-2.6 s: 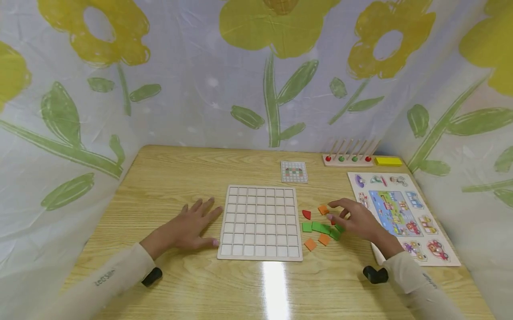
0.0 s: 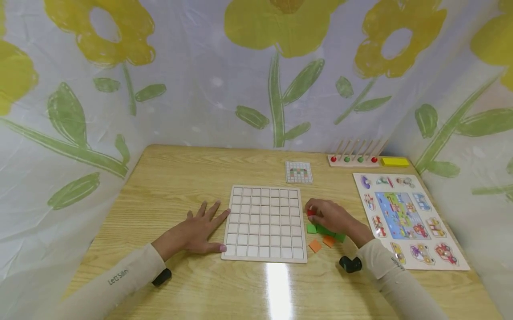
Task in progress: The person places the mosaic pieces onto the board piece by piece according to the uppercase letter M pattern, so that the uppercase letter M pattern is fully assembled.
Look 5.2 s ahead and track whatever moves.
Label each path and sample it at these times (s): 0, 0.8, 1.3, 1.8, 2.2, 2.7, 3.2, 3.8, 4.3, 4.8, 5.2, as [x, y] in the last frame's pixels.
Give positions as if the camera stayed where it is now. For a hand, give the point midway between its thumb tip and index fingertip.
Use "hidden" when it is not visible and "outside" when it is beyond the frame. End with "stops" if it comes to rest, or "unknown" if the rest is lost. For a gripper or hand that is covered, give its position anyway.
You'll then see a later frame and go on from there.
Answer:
red quarter-circle mosaic piece: [310, 212] [309, 205] [298, 207] [286, 206] [279, 206] [273, 205] [270, 205] [266, 206] [260, 207] [254, 207] [252, 206]
right hand: [300, 214] [297, 206] [287, 207] [278, 205] [271, 206] [267, 204] [263, 205] [259, 206] [254, 206] [249, 207] [245, 207]

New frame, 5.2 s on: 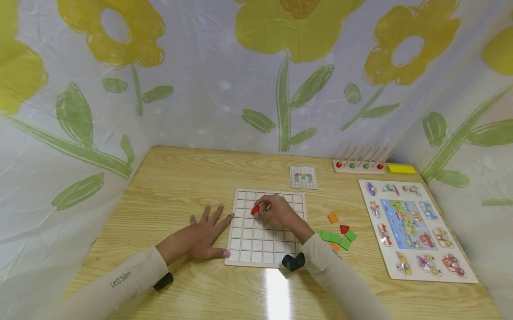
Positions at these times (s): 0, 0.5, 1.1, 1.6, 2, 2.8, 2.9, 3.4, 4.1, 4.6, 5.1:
right hand: [249, 210] [246, 212] [244, 213] [245, 211] [252, 204] [288, 208] [291, 209] [305, 218] [306, 232] stops

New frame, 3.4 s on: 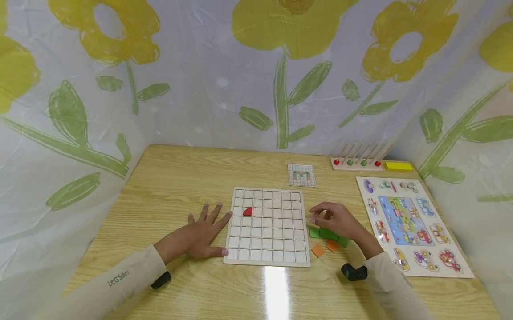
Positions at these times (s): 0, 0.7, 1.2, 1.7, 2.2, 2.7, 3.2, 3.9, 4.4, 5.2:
green square mosaic piece: [314, 232] [314, 232] [315, 232] [314, 232] [311, 227] [308, 224] [303, 223] [291, 218] [287, 218] [280, 217]
right hand: [303, 216] [304, 230] [303, 230] [302, 232] [299, 227] [297, 225] [293, 224] [283, 219] [278, 218] [273, 217]

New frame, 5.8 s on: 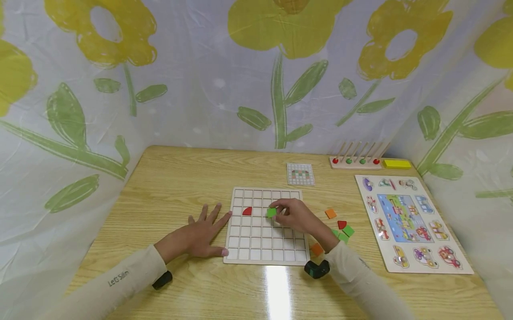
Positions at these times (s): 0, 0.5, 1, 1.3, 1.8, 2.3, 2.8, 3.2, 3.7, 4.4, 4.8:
green square mosaic piece: [271, 212] [267, 212] [264, 211] [263, 211] [261, 210] [259, 210] stops
right hand: [265, 212] [261, 211] [258, 210] [257, 210] [255, 210] stops

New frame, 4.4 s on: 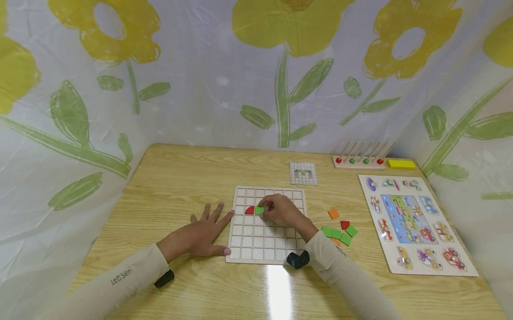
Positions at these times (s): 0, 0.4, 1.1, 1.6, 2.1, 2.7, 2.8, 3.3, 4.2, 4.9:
right hand: [254, 211] [254, 211] [257, 209] [267, 207] [285, 206] [307, 209] [310, 209] [323, 209] stops

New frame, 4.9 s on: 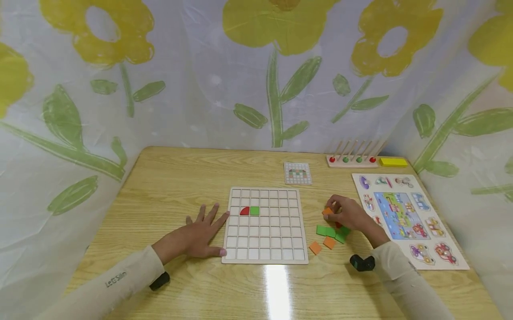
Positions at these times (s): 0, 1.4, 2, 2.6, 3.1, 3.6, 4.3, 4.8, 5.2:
orange square mosaic piece: [328, 212] [308, 209] [300, 209] [293, 210] [287, 210] [284, 211] [280, 211] stops
right hand: [318, 211] [298, 209] [291, 210] [284, 210] [280, 210] [277, 211] [273, 211] stops

